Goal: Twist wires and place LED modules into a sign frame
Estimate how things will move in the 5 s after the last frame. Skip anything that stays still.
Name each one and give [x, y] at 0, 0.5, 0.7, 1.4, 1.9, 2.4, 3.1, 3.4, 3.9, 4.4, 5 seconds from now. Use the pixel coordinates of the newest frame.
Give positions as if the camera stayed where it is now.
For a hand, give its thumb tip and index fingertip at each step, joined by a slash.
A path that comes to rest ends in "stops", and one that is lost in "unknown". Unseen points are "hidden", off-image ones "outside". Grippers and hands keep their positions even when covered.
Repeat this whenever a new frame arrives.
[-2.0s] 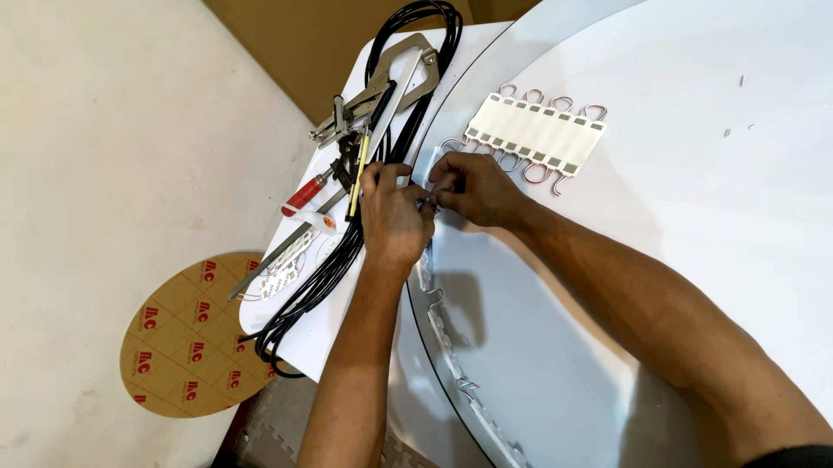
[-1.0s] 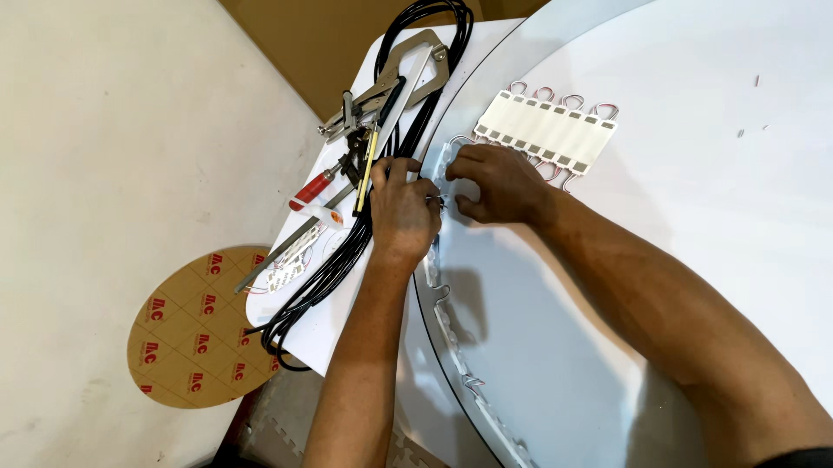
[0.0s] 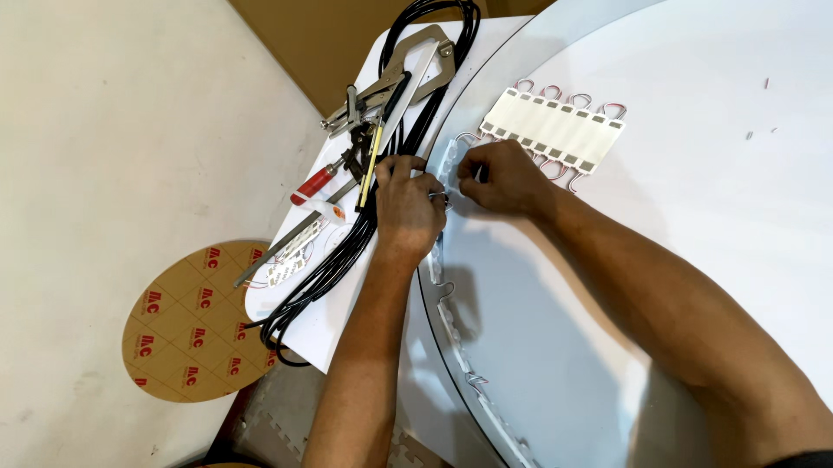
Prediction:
right hand: [461, 182]/[463, 180] [450, 191]/[452, 198] [453, 189]/[457, 205] [450, 186]/[464, 196] [449, 190]/[462, 208] [445, 188]/[454, 194] [450, 200]/[471, 199] [447, 186]/[459, 195] [452, 190]/[462, 205] [447, 188]/[456, 191] [455, 184]/[468, 182]

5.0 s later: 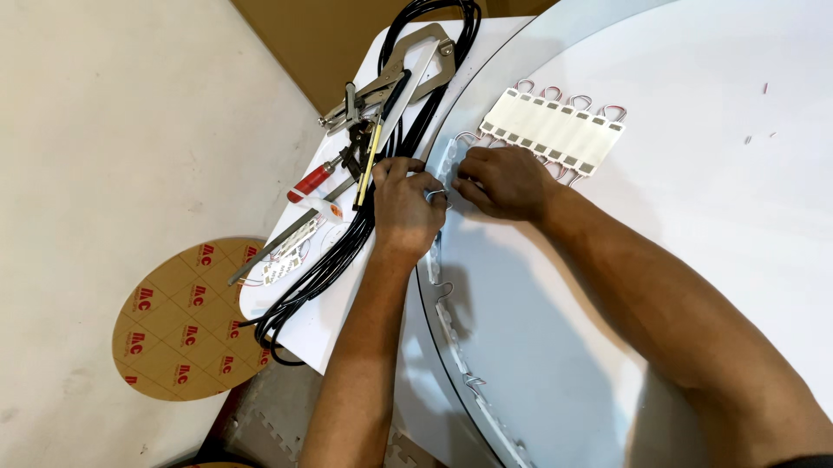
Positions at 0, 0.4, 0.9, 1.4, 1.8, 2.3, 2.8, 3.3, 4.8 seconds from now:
right hand: [456, 181]/[469, 179] [450, 189]/[455, 191] [451, 193]/[448, 183] [451, 187]/[452, 197] [456, 197]/[452, 189] [450, 193]/[456, 196] [451, 196]/[450, 188] [457, 183]/[461, 198] [455, 182]/[456, 180]

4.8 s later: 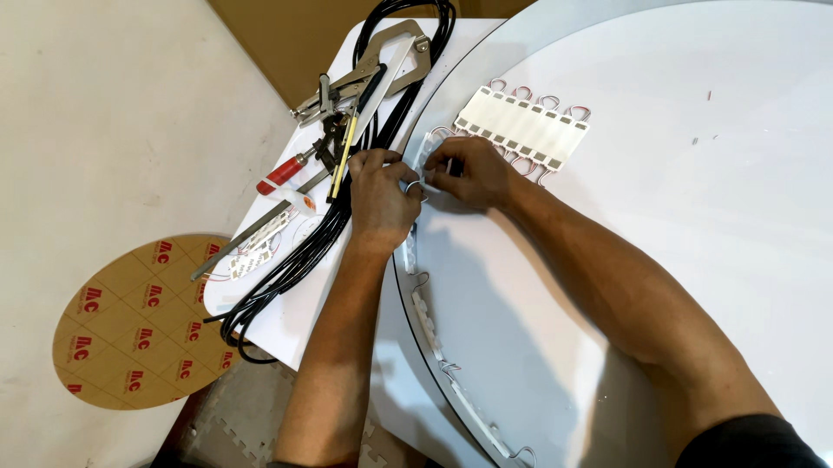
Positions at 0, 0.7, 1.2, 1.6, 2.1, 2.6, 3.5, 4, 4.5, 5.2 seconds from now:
sheet of white LED modules: [522, 127] [522, 127] [522, 127] [522, 127] [522, 127] [541, 210] [528, 231] [579, 190] [618, 185] [616, 190]
single white LED module: [471, 108] [471, 108] [471, 108] [471, 108] [471, 108] [479, 203] [477, 205] [492, 191] [498, 211] [485, 205]
round sign frame with grey rim: [702, 239] [702, 239] [693, 246] [733, 292] [747, 326] [750, 296] stops
thin red and white wire ends: [419, 183] [419, 182] [418, 179] [422, 216] [427, 268] [433, 327] stops
left hand: [414, 187]/[413, 182] [414, 187]/[415, 182] [414, 191]/[418, 173] [423, 265]/[427, 223] [421, 387]/[426, 304] [473, 249]/[475, 220] [465, 193]/[475, 196] [486, 195]/[483, 187] [493, 199]/[492, 207] [447, 238]/[463, 213]
right hand: [428, 173]/[429, 172] [430, 165]/[437, 182] [423, 186]/[428, 181] [423, 272]/[433, 245] [440, 290]/[452, 254] [485, 254]/[486, 186] [487, 272]/[485, 190] [548, 220]/[523, 172] [523, 224]/[542, 172] [500, 211]/[500, 197]

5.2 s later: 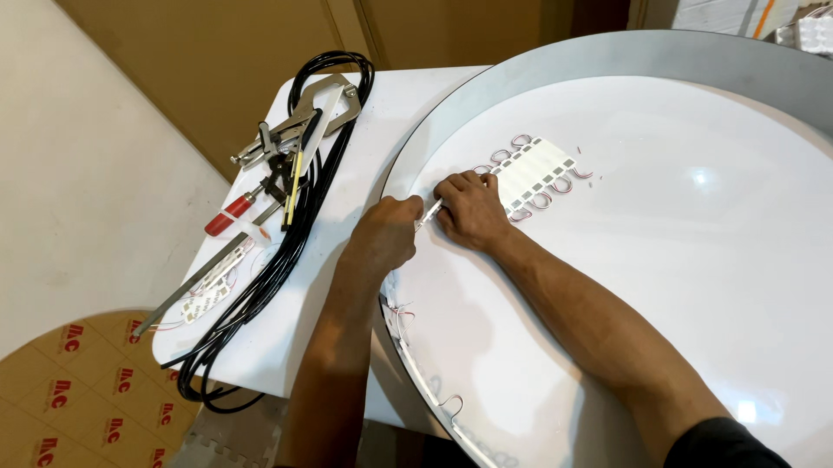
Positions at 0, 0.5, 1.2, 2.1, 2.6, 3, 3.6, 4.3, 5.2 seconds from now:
single white LED module: [428, 214] [426, 193] [419, 198] [398, 211] stops
left hand: [404, 238]/[414, 215] [404, 225]/[412, 206] [410, 226]/[413, 212] [387, 255]/[402, 226] [389, 243]/[405, 219] [392, 238]/[404, 215] [397, 237]/[405, 215] [405, 240]/[408, 213] [392, 243]/[398, 201]
right hand: [443, 211]/[441, 200] [439, 206]/[438, 159] [417, 201]/[423, 197] [398, 226]/[402, 212] [393, 228]/[396, 213] [396, 228]/[395, 213] [394, 222]/[396, 210] [397, 219]/[399, 215] [399, 218]/[400, 214]

